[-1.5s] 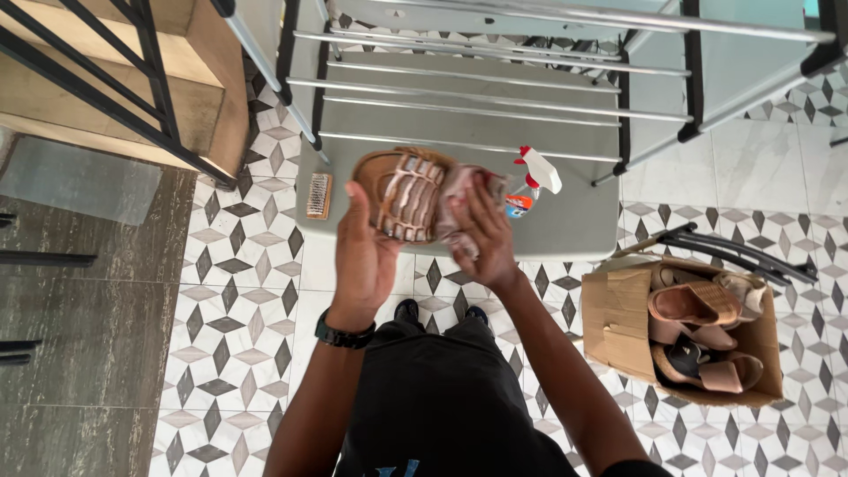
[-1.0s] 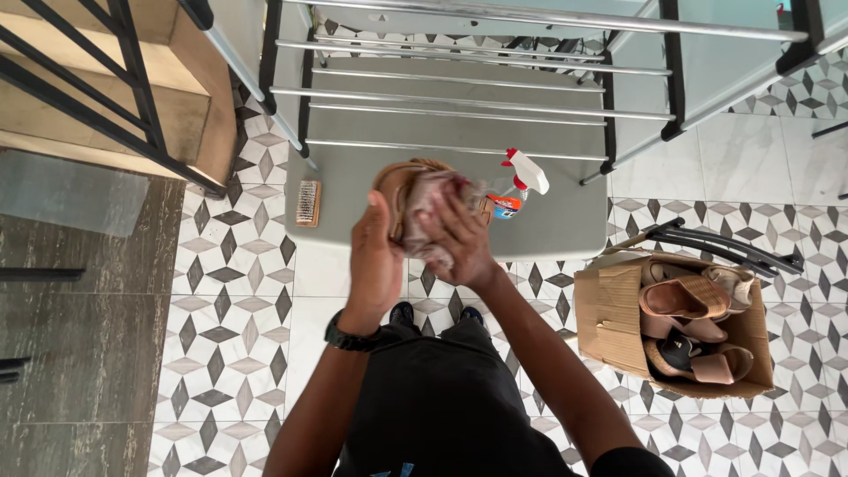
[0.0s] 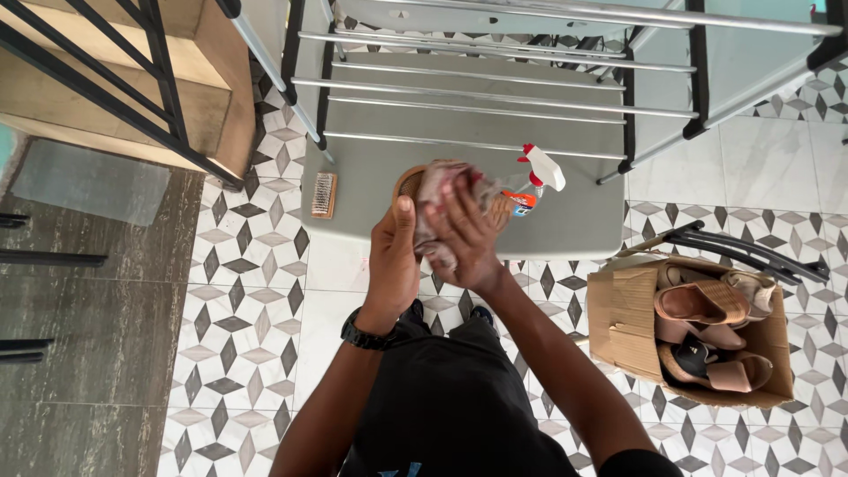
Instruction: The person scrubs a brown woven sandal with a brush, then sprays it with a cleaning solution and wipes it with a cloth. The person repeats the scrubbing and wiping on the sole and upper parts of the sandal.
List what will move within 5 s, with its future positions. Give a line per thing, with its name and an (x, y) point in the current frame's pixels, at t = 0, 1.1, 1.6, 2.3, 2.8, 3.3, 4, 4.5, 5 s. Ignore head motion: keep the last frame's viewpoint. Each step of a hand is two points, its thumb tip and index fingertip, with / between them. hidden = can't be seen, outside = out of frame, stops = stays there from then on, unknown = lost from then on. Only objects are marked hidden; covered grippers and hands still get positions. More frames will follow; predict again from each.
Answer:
brown woven sandal: (448, 205) (449, 210) (442, 201) (427, 200) (432, 205) (441, 208) (424, 195) (416, 203) (431, 207)
pinkish cloth with red stripes: (449, 209) (443, 202) (446, 204) (457, 206) (455, 207) (461, 208) (470, 205) (479, 205) (455, 216)
left hand: (398, 195)/(436, 218) (389, 202)/(423, 187) (394, 198)/(428, 195) (360, 194)/(399, 183) (368, 201)/(407, 191) (401, 215)/(438, 196) (366, 205)/(404, 192) (343, 215)/(377, 192) (368, 213)/(408, 202)
right hand: (432, 246)/(434, 207) (427, 244)/(429, 201) (429, 245)/(432, 207) (436, 243)/(438, 204) (429, 249)/(433, 205) (438, 247)/(443, 207) (454, 238)/(460, 200) (462, 233)/(465, 198) (441, 250)/(438, 215)

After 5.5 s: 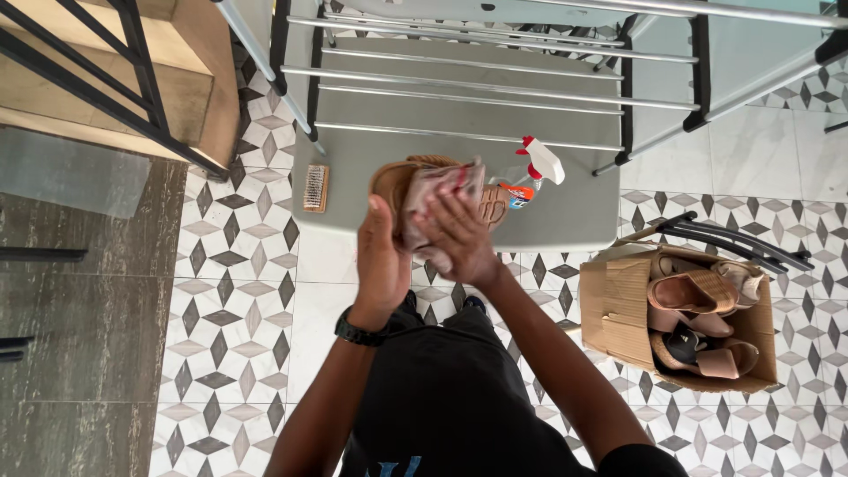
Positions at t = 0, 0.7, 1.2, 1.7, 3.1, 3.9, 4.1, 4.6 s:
brown woven sandal: (435, 201) (437, 197) (433, 198) (448, 211) (438, 203) (402, 190) (409, 192) (409, 211)
pinkish cloth with red stripes: (441, 208) (439, 218) (455, 186) (443, 200) (436, 210) (475, 190) (482, 192) (492, 216)
left hand: (369, 200)/(411, 189) (375, 202)/(410, 191) (389, 215)/(425, 223) (395, 203)/(428, 186) (366, 204)/(400, 183) (305, 197)/(349, 167) (322, 195)/(360, 170) (383, 225)/(367, 187)
right hand: (424, 247)/(418, 213) (421, 247)/(419, 211) (445, 224)/(432, 184) (425, 233)/(414, 197) (413, 255)/(408, 218) (461, 210)/(461, 184) (476, 196)/(489, 163) (478, 193)/(473, 194)

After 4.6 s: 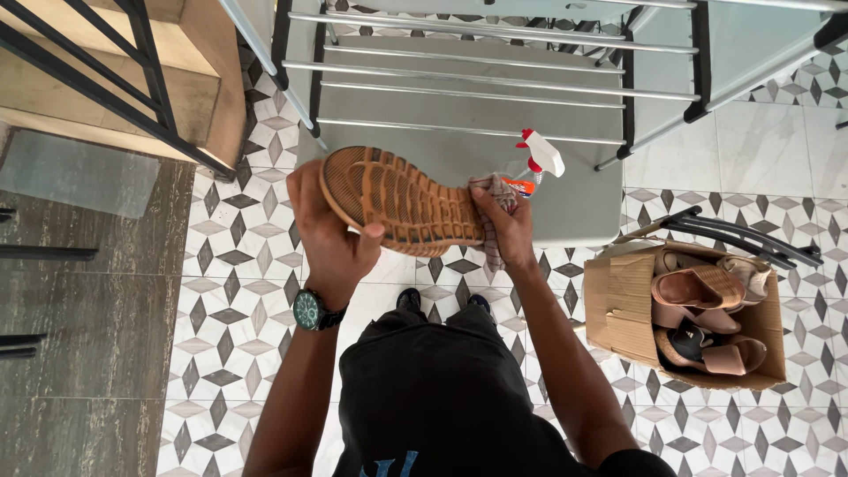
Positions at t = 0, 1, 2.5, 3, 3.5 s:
brown woven sandal: (411, 208) (434, 204) (453, 158) (449, 135) (448, 138)
pinkish cloth with red stripes: (494, 215) (522, 205) (489, 139) (466, 186) (447, 215)
left hand: (382, 221)/(368, 184) (411, 243)/(400, 235) (403, 213)/(424, 182) (411, 214)/(428, 182) (412, 219)/(428, 188)
right hand: (480, 191)/(475, 192) (509, 183)/(499, 178) (471, 179)/(490, 128) (454, 221)/(462, 172) (440, 249)/(437, 208)

